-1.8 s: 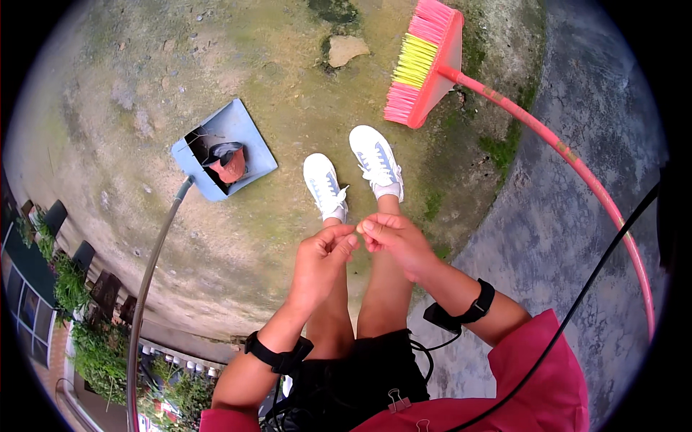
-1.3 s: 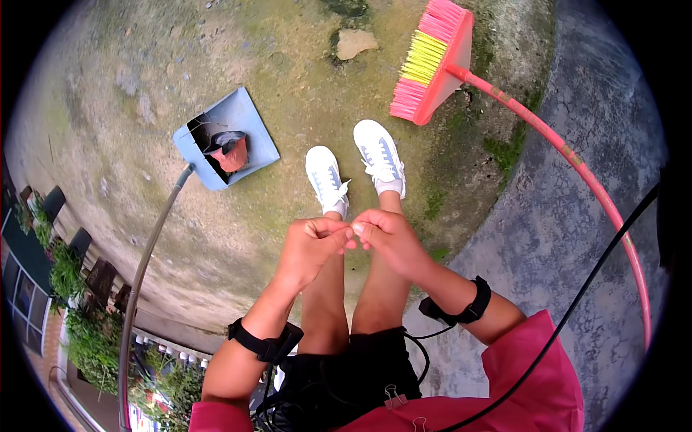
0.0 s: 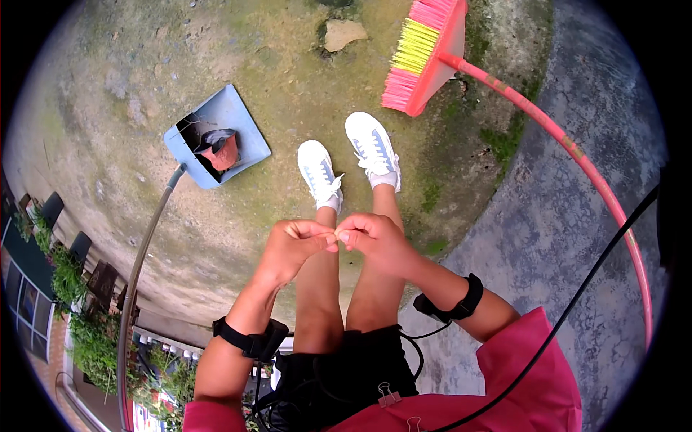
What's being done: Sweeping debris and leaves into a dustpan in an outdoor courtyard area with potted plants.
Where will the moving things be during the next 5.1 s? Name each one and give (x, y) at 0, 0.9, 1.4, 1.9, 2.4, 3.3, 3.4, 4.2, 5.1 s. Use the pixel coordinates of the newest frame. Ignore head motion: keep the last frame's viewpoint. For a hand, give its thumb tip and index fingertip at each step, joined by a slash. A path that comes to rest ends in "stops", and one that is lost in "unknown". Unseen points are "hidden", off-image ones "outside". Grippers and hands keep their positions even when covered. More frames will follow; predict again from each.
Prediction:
left hand: (331, 235)/(334, 233) (297, 229)/(303, 230) (290, 236)/(296, 238) (294, 235)/(302, 237) (298, 234)/(306, 236) (328, 217)/(334, 208) (326, 217)/(334, 207) (320, 221)/(328, 212) (325, 233)/(325, 230)
right hand: (343, 234)/(339, 236) (418, 185)/(414, 192) (387, 180)/(385, 178) (388, 181)/(389, 179) (392, 179)/(393, 180) (341, 212)/(335, 215) (339, 214)/(334, 215) (337, 227)/(337, 222) (341, 234)/(342, 229)

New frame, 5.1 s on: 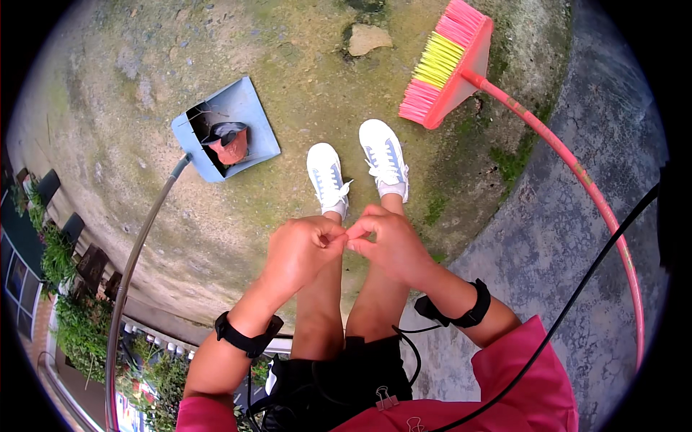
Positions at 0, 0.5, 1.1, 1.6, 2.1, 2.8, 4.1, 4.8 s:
left hand: (338, 239)/(338, 236) (334, 234)/(338, 235) (335, 238)/(337, 235) (335, 235)/(338, 235) (338, 227)/(343, 226) (312, 239)/(319, 241) (266, 246)/(261, 259) (253, 285)/(261, 292)
right hand: (354, 241)/(356, 236) (351, 237)/(348, 240) (348, 238)/(352, 238) (349, 237)/(348, 237) (353, 229)/(354, 229) (385, 245)/(384, 245) (436, 261)/(438, 256) (469, 279)/(462, 285)

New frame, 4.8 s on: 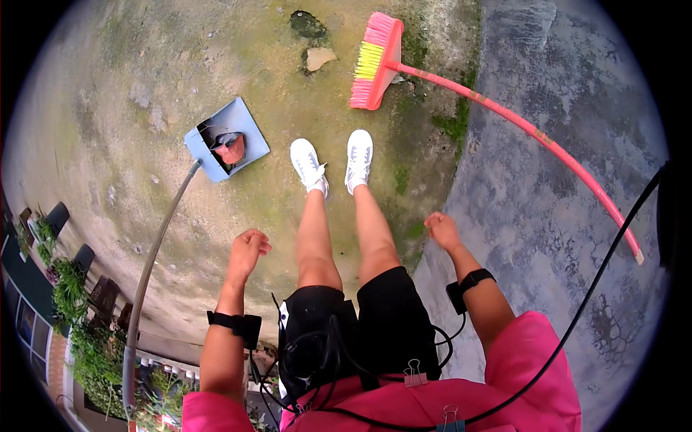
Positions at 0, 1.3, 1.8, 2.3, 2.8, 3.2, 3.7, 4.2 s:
pink broom with pink and yellow bristles: (465, 92) (448, 66) (446, 60) (445, 61) (441, 65) stops
left hand: (258, 235)/(265, 240) (243, 280)/(245, 278) (292, 250)/(295, 247) (302, 255)/(301, 253) (301, 264)/(301, 263) (292, 266)/(294, 265) (272, 275)/(277, 278) (276, 274)/(278, 273)
right hand: (432, 216)/(429, 224) (605, 184)/(612, 156) (602, 175)/(605, 163) (602, 173)/(603, 168) (599, 178)/(601, 170) unknown

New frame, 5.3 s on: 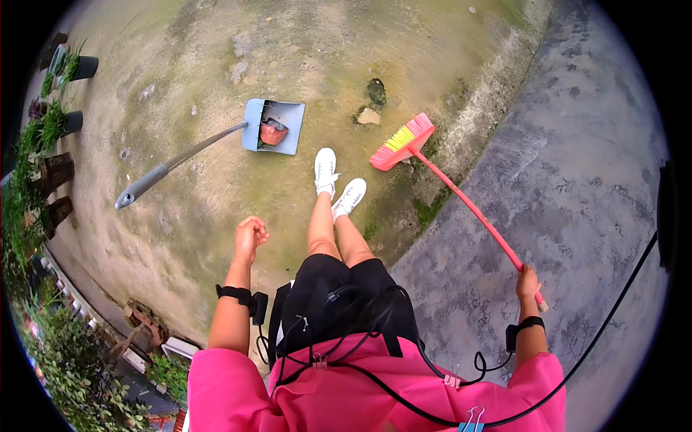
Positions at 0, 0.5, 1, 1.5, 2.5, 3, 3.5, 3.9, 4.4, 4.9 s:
pink broom with pink and yellow bristles: (441, 177) (443, 178) (441, 183) (443, 114) (430, 143) (342, 152) (308, 259) (328, 202) (313, 221) (340, 229)
blue long-handled dustpan: (268, 126) (268, 126) (268, 126) (268, 126) (270, 149) (280, 213) (282, 217) (283, 212) (278, 214) (259, 234)
crumpled red and black plastic pot: (274, 132) (274, 132) (274, 132) (274, 133) (281, 154) (289, 214) (287, 208) (287, 209) (280, 203) (256, 224)
left hand: (257, 222)/(262, 221) (179, 203)/(188, 208) (141, 135)/(183, 147) (222, 147)/(224, 157) (198, 292)/(216, 288) (222, 303)/(236, 300) (240, 279)/(249, 291) (247, 282)/(253, 291) (225, 335)/(237, 330) (214, 334)/(220, 336)
right hand: (521, 271)/(522, 268) (526, 284)/(529, 280) (498, 301)/(500, 297) (467, 243)/(474, 233) (467, 249)/(470, 243) (404, 241)/(407, 227) (427, 308)/(425, 298) (405, 266)/(406, 253) (425, 321)/(426, 306) (382, 295)/(386, 284)

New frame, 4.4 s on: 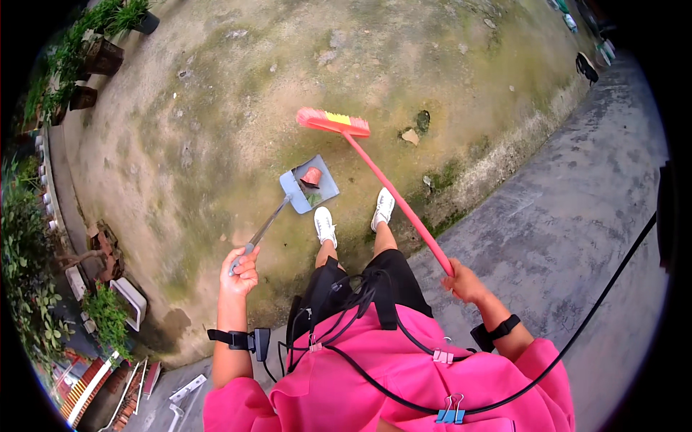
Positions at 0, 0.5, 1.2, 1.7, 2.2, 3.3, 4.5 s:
pink broom with pink and yellow bristles: (374, 170) (389, 187) (348, 188) (301, 206) (269, 194) (278, 50) (499, 31)
blue long-handled dustpan: (306, 186) (272, 202) (271, 201) (258, 206) (246, 210) (230, 92) outside
crumpled red and black plastic pot: (311, 177) (274, 192) (272, 192) (258, 197) (252, 193) (239, 92) outside
left hand: (239, 247)/(256, 245) (222, 246)/(230, 250) (254, 221)/(257, 230) (213, 269)/(220, 270) (207, 244)/(213, 246) (185, 135)/(195, 135) outside
right hand: (443, 280)/(443, 271) (404, 256)/(409, 249) (398, 277)/(400, 267) (378, 275)/(377, 264) (336, 243)/(337, 238) (360, 117)/(361, 113) (498, 56)/(503, 60)

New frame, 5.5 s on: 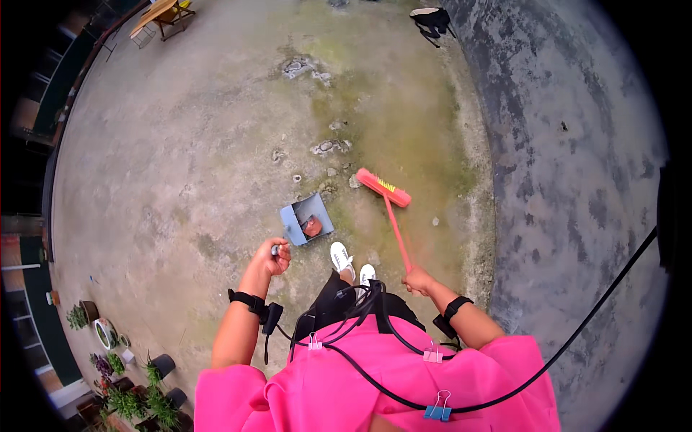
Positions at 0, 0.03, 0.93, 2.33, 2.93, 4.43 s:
pink broom with pink and yellow bristles: (393, 219) (386, 222) (391, 173) (379, 246) (390, 253) (397, 215)
blue long-handled dustpan: (304, 220) (304, 218) (328, 228) (334, 263) (327, 291) (335, 314)
crumpled red and black plastic pot: (311, 226) (311, 223) (338, 229) (335, 258) (327, 289) (335, 309)
left hand: (285, 239)/(281, 244) (288, 234)/(285, 239) (288, 293)/(299, 294) (308, 298)/(316, 301) (321, 310)/(323, 319) (337, 369)/(345, 366)
right hand: (404, 278)/(405, 275) (398, 280)/(399, 277) (431, 232)/(428, 225) (467, 277)/(458, 271) (453, 285)/(448, 279) (453, 243)/(447, 237)

